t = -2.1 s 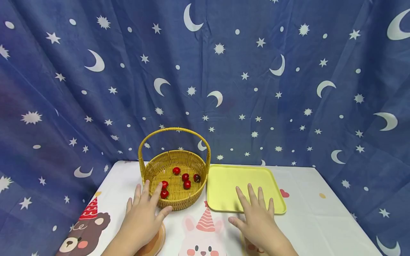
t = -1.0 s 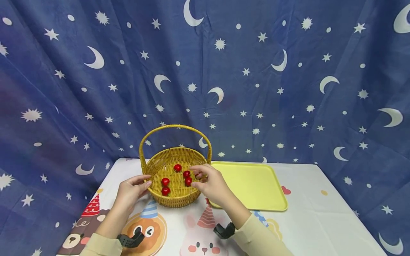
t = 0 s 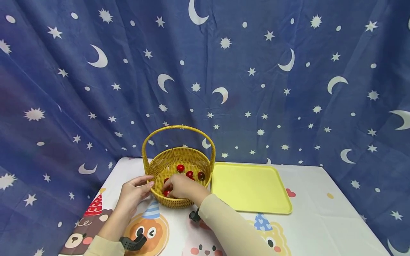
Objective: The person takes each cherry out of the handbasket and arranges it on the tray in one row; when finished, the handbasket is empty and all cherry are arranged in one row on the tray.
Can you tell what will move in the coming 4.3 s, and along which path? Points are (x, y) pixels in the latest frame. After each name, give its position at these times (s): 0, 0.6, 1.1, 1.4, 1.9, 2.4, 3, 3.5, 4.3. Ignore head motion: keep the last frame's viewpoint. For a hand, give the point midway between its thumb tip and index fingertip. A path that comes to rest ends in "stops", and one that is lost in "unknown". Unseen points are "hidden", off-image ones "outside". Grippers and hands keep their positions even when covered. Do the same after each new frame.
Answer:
red cherry: (167, 193) (170, 181) (200, 179) (216, 179) (219, 183) stops
right hand: (165, 195) (167, 183) (196, 180) (212, 180) (215, 183) (217, 181) (194, 174) (165, 180) (165, 190)

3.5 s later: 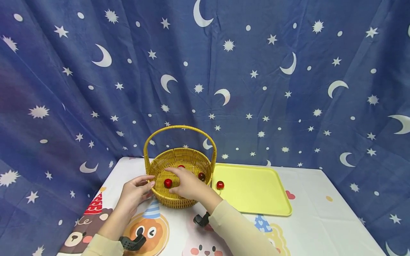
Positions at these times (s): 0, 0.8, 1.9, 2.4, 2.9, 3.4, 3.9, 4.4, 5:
red cherry: (168, 183) (169, 187) (196, 182) (231, 183) (232, 186) (230, 185) stops
right hand: (166, 179) (166, 190) (191, 184) (226, 184) (229, 186) (227, 186) (228, 183) (214, 176) (182, 177)

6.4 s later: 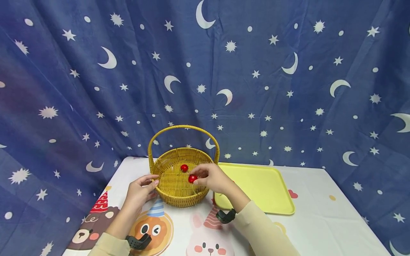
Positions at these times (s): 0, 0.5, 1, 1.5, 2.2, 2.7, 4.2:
red cherry: (193, 178) (227, 182) (242, 187) stops
right hand: (191, 179) (225, 181) (241, 186) (240, 185) (239, 178) (208, 178) (185, 182)

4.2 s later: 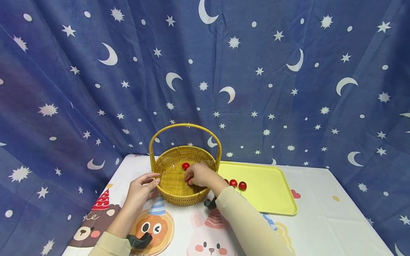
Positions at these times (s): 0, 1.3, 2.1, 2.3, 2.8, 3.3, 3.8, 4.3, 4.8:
red cherry: (190, 178) (230, 179) (255, 187) stops
right hand: (186, 181) (227, 181) (251, 188) (250, 188) (249, 187) (250, 187) (250, 187) (250, 186) (245, 178)

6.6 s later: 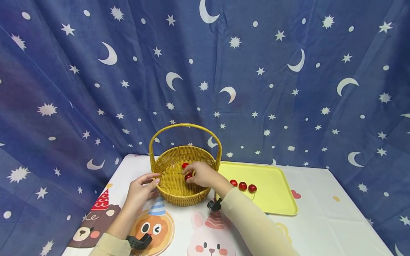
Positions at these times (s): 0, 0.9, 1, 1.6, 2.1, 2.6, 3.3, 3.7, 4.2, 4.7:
dark red cherry: (188, 178) (254, 182) (260, 183) (262, 188) stops
red cherry: (185, 166) (185, 166) (185, 166) (185, 166) (185, 166) (185, 166) (185, 166) (185, 167) (187, 172) (215, 180)
right hand: (185, 179) (250, 181) (257, 183) (261, 188) (263, 185) (228, 176) (186, 163) (185, 170) (183, 174) (211, 182)

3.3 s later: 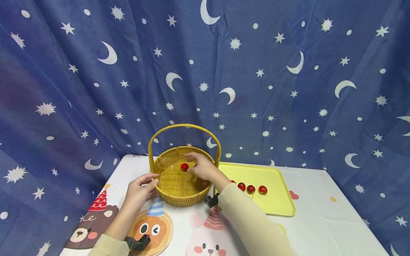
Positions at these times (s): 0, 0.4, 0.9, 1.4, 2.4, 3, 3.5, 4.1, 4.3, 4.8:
red cherry: (184, 167) (184, 167) (186, 172) (214, 181) (277, 189) (275, 192) stops
left hand: (158, 177) (157, 177) (158, 177) (157, 178) (158, 177) (158, 177) (158, 177) (152, 171) (152, 172) (158, 186)
right hand: (185, 163) (184, 171) (182, 175) (210, 183) (274, 190) (270, 191) (273, 189) (277, 178) (267, 179) (248, 200)

